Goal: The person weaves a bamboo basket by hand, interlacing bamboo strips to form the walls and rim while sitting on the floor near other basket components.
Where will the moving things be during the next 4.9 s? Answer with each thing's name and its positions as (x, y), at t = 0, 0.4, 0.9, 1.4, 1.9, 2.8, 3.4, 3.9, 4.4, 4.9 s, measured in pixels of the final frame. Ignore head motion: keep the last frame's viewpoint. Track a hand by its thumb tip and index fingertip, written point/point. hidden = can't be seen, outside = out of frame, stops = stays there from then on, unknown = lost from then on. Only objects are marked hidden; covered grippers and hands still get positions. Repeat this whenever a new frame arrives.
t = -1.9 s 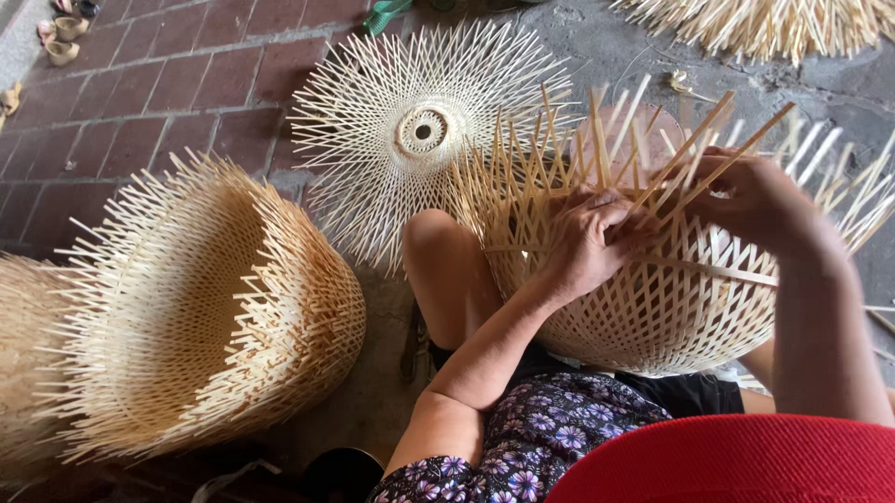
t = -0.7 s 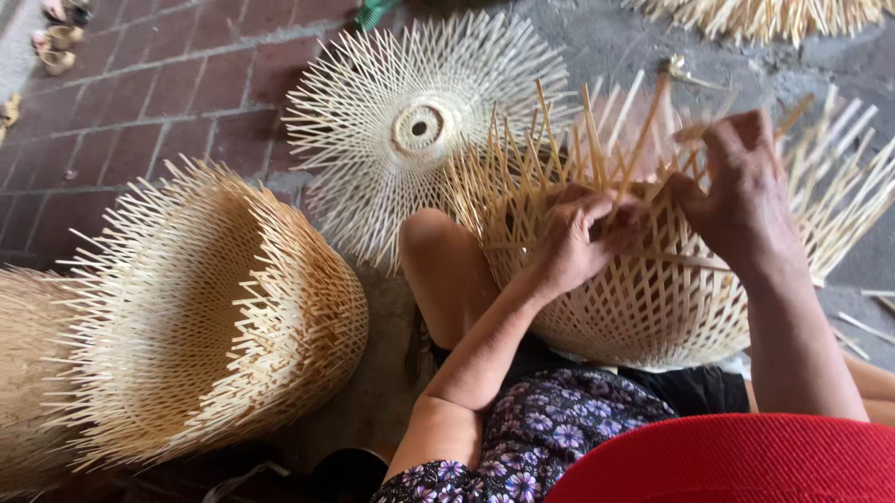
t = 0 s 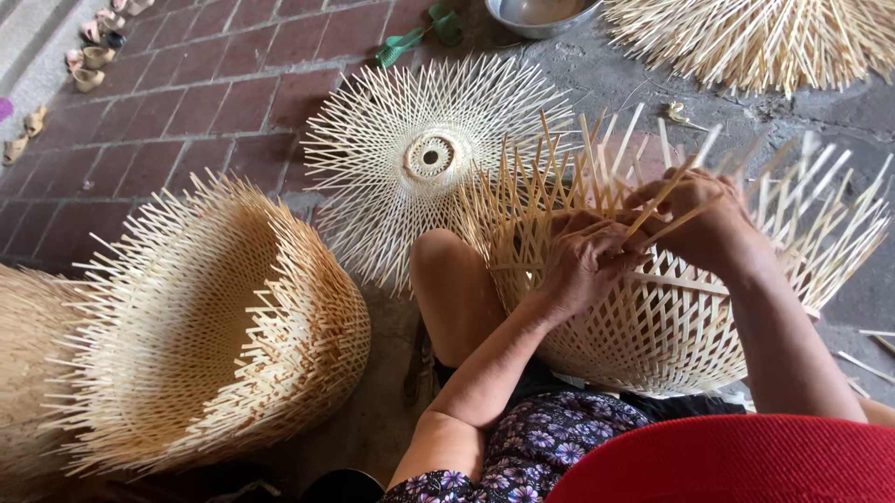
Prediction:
partly woven bamboo basket with band: (663, 282) (650, 288) (650, 289) (649, 284) (642, 283) (644, 281) (647, 281) (645, 280) (641, 277) (638, 279)
left hand: (646, 258)/(640, 250) (636, 261)/(622, 240) (620, 266)/(619, 242) (623, 261)/(619, 251) (623, 260)/(614, 239) (612, 247)/(601, 209) (606, 248)/(592, 246) (611, 253)/(598, 248) stops
right hand: (639, 222)/(635, 214) (657, 221)/(652, 211) (641, 227)/(653, 210) (610, 234)/(618, 211) (653, 237)/(649, 222) (616, 209)/(651, 195) (636, 205)/(648, 194) (623, 220)/(636, 211) (621, 208)/(642, 186) (631, 213)/(627, 183)

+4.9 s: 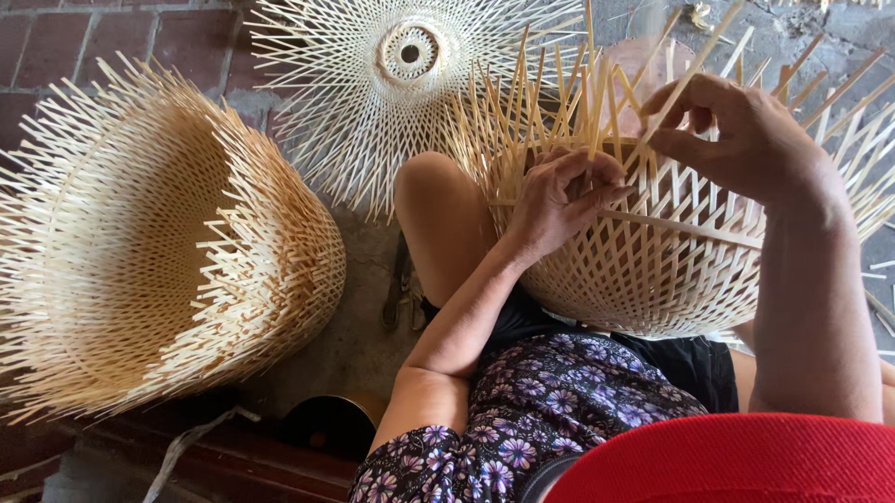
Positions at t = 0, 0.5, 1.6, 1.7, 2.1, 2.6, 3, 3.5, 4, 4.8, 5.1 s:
partly woven bamboo basket with band: (654, 221) (654, 224) (656, 224) (657, 223) (657, 220) (655, 220) (647, 216) (646, 217) (668, 230) (665, 205) (654, 210)
left hand: (625, 194)/(613, 177) (625, 195)/(619, 184) (621, 193)/(624, 147) (628, 199)/(622, 151) (627, 206)/(623, 159) (625, 210)/(619, 168) (625, 206)/(621, 168) (629, 184)/(622, 177) (622, 195)/(591, 170) (586, 167)/(556, 110) (535, 159)/(479, 119)
right hand: (657, 144)/(655, 107) (643, 145)/(650, 127) (671, 152)/(683, 119) (656, 141)/(676, 115) (695, 130)/(697, 122) (693, 99)/(712, 79) (700, 95)/(715, 104) (699, 91)/(716, 102) (758, 139)/(788, 112) (845, 202)/(819, 173) (844, 212)/(818, 196)

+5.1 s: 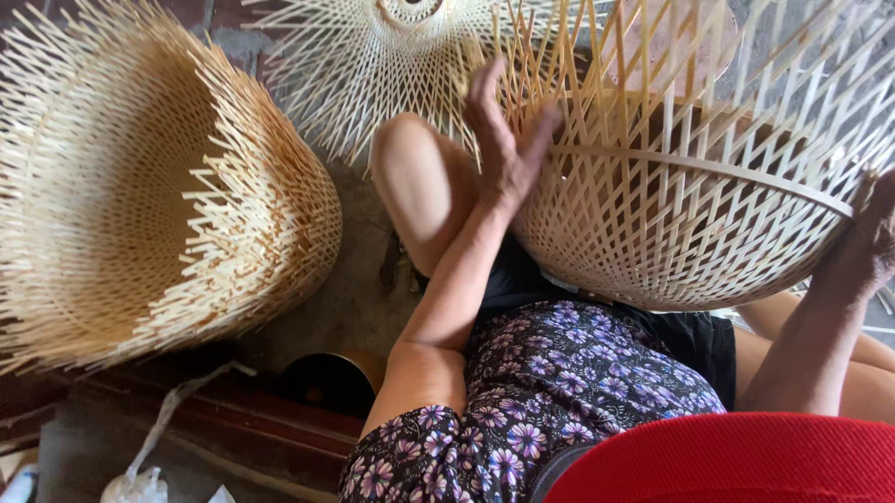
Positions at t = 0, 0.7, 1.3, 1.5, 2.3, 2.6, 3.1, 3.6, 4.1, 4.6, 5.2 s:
partly woven bamboo basket with band: (685, 175) (681, 169) (660, 197) (672, 201) (685, 207) (682, 202) (693, 199) (676, 198) (672, 193) (691, 198) (684, 200)
left hand: (561, 111)/(500, 63) (491, 92)/(534, 97) (471, 105)/(463, 97) (483, 95)/(460, 75) (710, 198)/(717, 189) (710, 194)/(715, 183) (713, 190)/(718, 159) (650, 140)/(676, 93) (677, 140)/(697, 105) (692, 138)/(705, 113) (713, 159)/(720, 142)
right hand: outside/(869, 165) outside/(885, 156) (876, 204)/(890, 178) (866, 211)/(877, 188) (743, 149)/(766, 117) (746, 154)/(751, 140) (820, 156)/(815, 143) (806, 114)/(839, 95) (725, 165)/(737, 162) (788, 113)/(793, 105) (742, 139)/(753, 124)

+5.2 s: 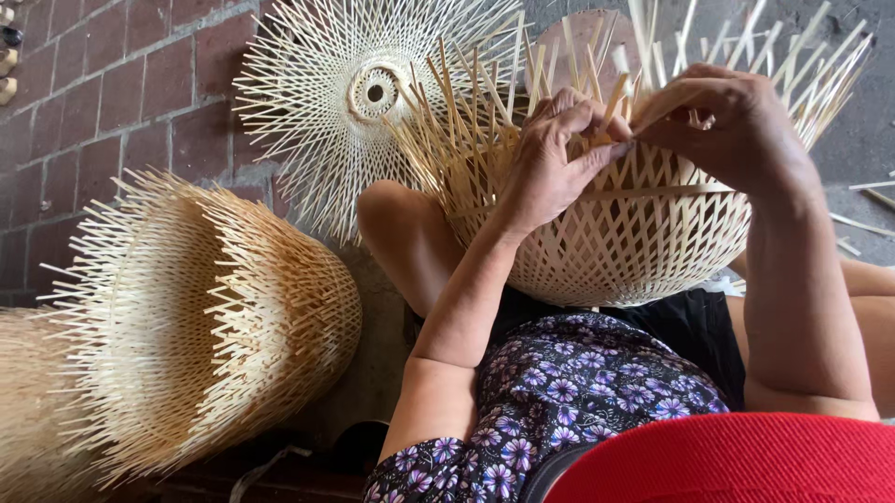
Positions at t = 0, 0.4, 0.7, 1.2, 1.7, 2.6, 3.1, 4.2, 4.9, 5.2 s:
left hand: (626, 151)/(622, 136) (618, 147)/(612, 124) (610, 139)/(611, 119) (608, 131)/(601, 97) (555, 153)/(550, 137) (589, 115)/(588, 103) (585, 123)/(588, 99) (602, 129)/(591, 100) (617, 125)/(593, 72) (614, 124)/(606, 101)
right hand: (643, 127)/(648, 112) (647, 107)/(643, 98) (634, 123)/(649, 78) (632, 121)/(637, 103) (592, 134)/(606, 106) (616, 127)/(626, 117) (619, 132)/(615, 122) (632, 130)/(634, 108) (642, 98)/(651, 94) (635, 100)/(644, 94)

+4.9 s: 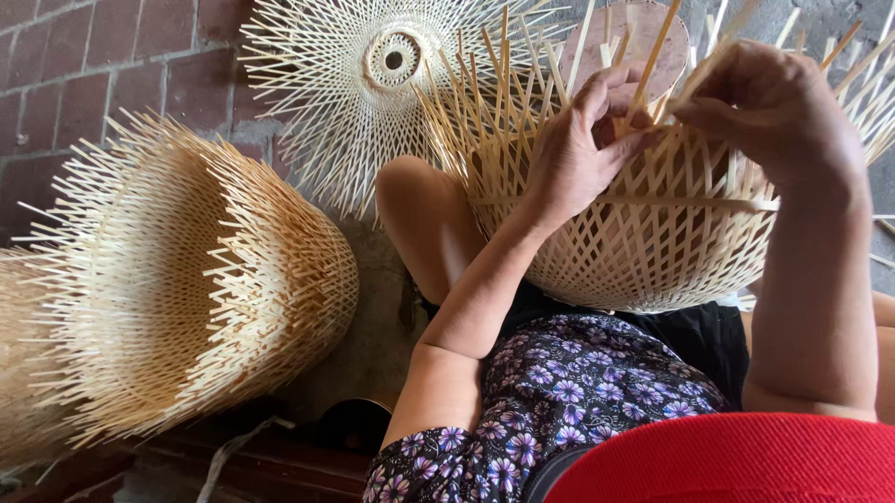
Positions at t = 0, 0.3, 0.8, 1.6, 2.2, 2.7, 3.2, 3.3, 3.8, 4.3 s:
partly woven bamboo basket with band: (636, 198) (638, 194) (642, 192) (634, 193) (644, 193) (643, 200) (648, 189) (651, 184) (654, 173) (658, 170)
left hand: (652, 133)/(639, 76) (647, 132)/(645, 107) (646, 139)/(639, 111) (610, 131)/(601, 116) (613, 145)/(612, 139) (614, 148)/(600, 108) (544, 194)/(492, 138) (553, 199)/(496, 134) (551, 159)/(510, 110) (551, 156)/(502, 113)
right hand: (684, 109)/(692, 106) (678, 111)/(689, 105) (668, 114)/(672, 104) (632, 123)/(649, 105) (633, 116)/(653, 72) (631, 122)/(642, 98) (825, 181)/(864, 141) (804, 173)/(881, 133) (799, 155)/(882, 108) (847, 162)/outside

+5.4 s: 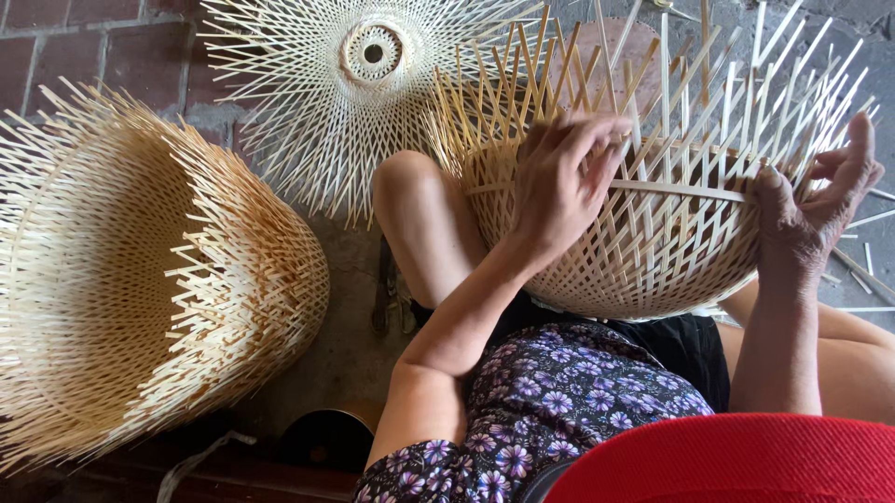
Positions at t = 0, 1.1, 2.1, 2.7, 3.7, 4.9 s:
partly woven bamboo basket with band: (636, 198) (643, 194) (615, 189) (634, 185) (645, 218) (625, 215)
left hand: (620, 150)/(621, 123) (504, 122)/(491, 99) (426, 146)/(422, 140) (459, 143)/(452, 101) (452, 142)/(445, 133) (606, 177)/(609, 150)
right hand: (755, 187)/(854, 133) (799, 188)/(806, 170) (782, 186)/(769, 180) (814, 204)/(802, 193) (740, 198)/(744, 191) (627, 189)/(638, 159)

